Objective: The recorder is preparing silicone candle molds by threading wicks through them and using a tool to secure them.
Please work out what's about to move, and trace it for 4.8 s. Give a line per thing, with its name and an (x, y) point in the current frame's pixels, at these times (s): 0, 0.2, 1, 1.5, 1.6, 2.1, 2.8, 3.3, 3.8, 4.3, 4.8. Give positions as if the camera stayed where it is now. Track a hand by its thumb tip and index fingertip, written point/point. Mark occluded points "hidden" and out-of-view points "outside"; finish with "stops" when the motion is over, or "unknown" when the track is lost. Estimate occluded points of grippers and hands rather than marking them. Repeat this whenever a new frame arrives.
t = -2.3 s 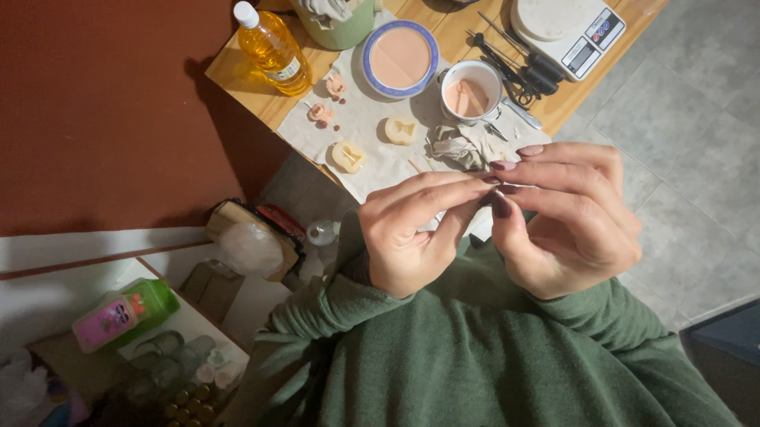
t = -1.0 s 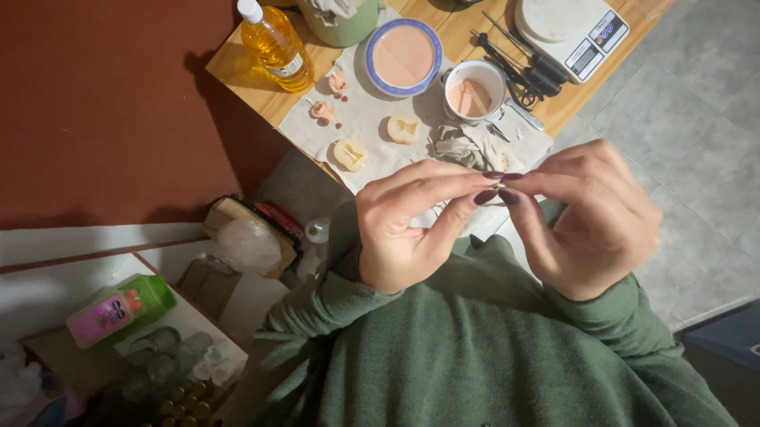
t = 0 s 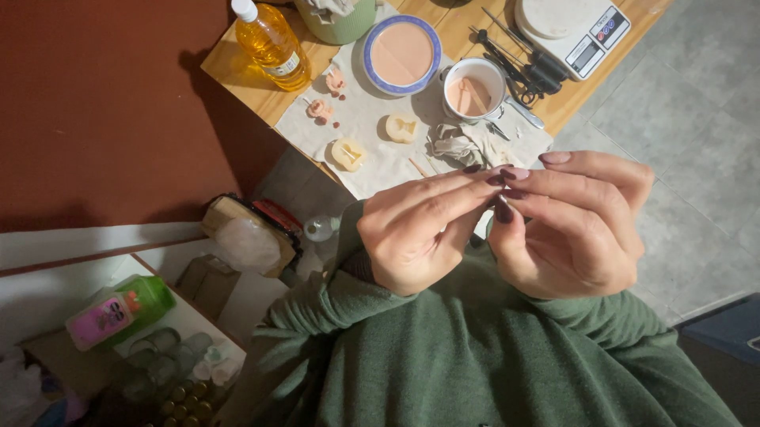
thin metal needle: hidden hidden (494, 188) (490, 190) (490, 190) (487, 192) (472, 184) (488, 186) (482, 189) (477, 192) (468, 177)
white wick string: hidden hidden hidden (500, 191) (498, 190) (492, 187) (490, 183) (492, 188) (496, 190) (461, 172) (455, 176)
left hand: (482, 189)/(490, 172) (479, 189)/(489, 173) (469, 181)/(478, 153) (470, 195)/(484, 172) (470, 191)/(484, 170) (468, 187)/(474, 170) (473, 197)/(477, 165) (476, 185)/(478, 188) (479, 193)/(485, 190) (479, 194)/(468, 158) (434, 183)/(438, 166)
right hand: (499, 190)/(519, 187) (497, 189)/(518, 187) (517, 174)/(526, 177) (505, 185)/(508, 188) (505, 185)/(508, 189) (496, 184)/(502, 187) (491, 191)/(535, 174) (487, 194)/(537, 174) (487, 194)/(530, 180) (512, 175)/(512, 199) (486, 172)/(507, 171)

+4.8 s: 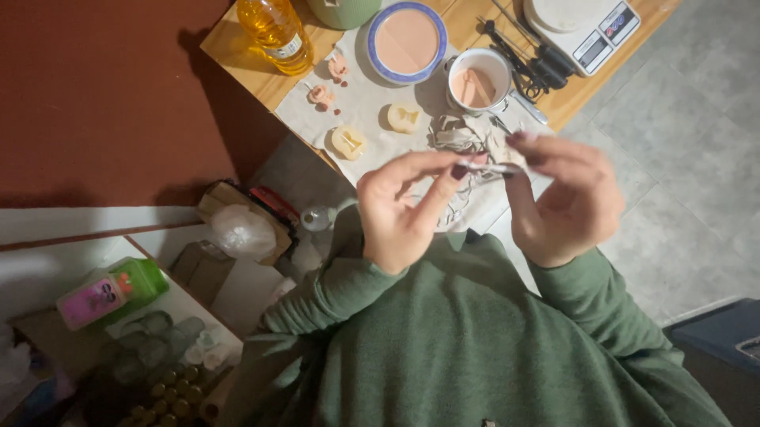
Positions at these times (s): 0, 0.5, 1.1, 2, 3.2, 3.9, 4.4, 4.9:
pale yellow silicone mold: (404, 117) (404, 117) (404, 117) (379, 97) hidden (448, 201) (449, 203) (450, 213)
thin metal needle: (494, 170) (476, 171) (443, 206) (488, 195) hidden (535, 239) (527, 234) (522, 240)
white wick string: (480, 167) (461, 195) (449, 229) (466, 225) (515, 225) (523, 220) (516, 223) (517, 225)
left hand: (456, 174)/(462, 155) (451, 191)/(451, 181) (445, 221)/(452, 211) (397, 170)/(398, 107) (443, 230)/(433, 193) (443, 242)/(425, 214) (440, 245)/(429, 204) (434, 253)/(386, 204)
right hand: (513, 165)/(538, 168) (473, 190)/(469, 186) (462, 213)/(456, 204) (503, 213)/(497, 210) (546, 216)/(537, 215) (569, 231)/(573, 230) (554, 231)/(566, 229) (547, 236)/(560, 230)

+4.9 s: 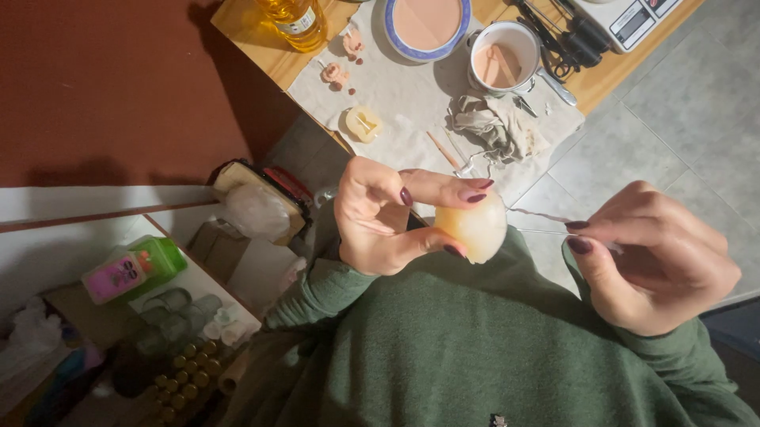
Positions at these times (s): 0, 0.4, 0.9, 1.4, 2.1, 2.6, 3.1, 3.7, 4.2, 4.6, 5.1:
pale yellow silicone mold: (473, 223) (472, 221) (475, 227) (473, 229) (468, 229) (470, 217) (471, 161) (472, 113) (470, 118) (470, 119) (469, 133)
thin metal needle: (544, 231) (532, 232) (525, 240) (524, 233) (530, 238) (517, 196) hidden hidden hidden hidden hidden
white wick string: (539, 215) (552, 213) (565, 219) (559, 219) (567, 220) hidden hidden hidden hidden hidden hidden
left hand: (450, 244)/(400, 191) (449, 241)/(402, 186) (447, 245)/(402, 179) (448, 251)/(403, 186) (464, 265)/(417, 201) (486, 212)/(519, 154) (491, 180)/(541, 150) (472, 156)/(449, 83) (474, 153)/(449, 91) (476, 153)/(455, 91) (468, 162)/(480, 103)
right hand: (572, 228)/(587, 222) (587, 234)/(597, 230) (596, 244)/(593, 246) (597, 240)/(589, 234) (607, 245)/(584, 241) (555, 197)/(553, 193) (519, 191)/(526, 188) (492, 164)/(486, 161) (488, 156)/(491, 153) (494, 143)/(492, 137) (492, 135)/(494, 132)

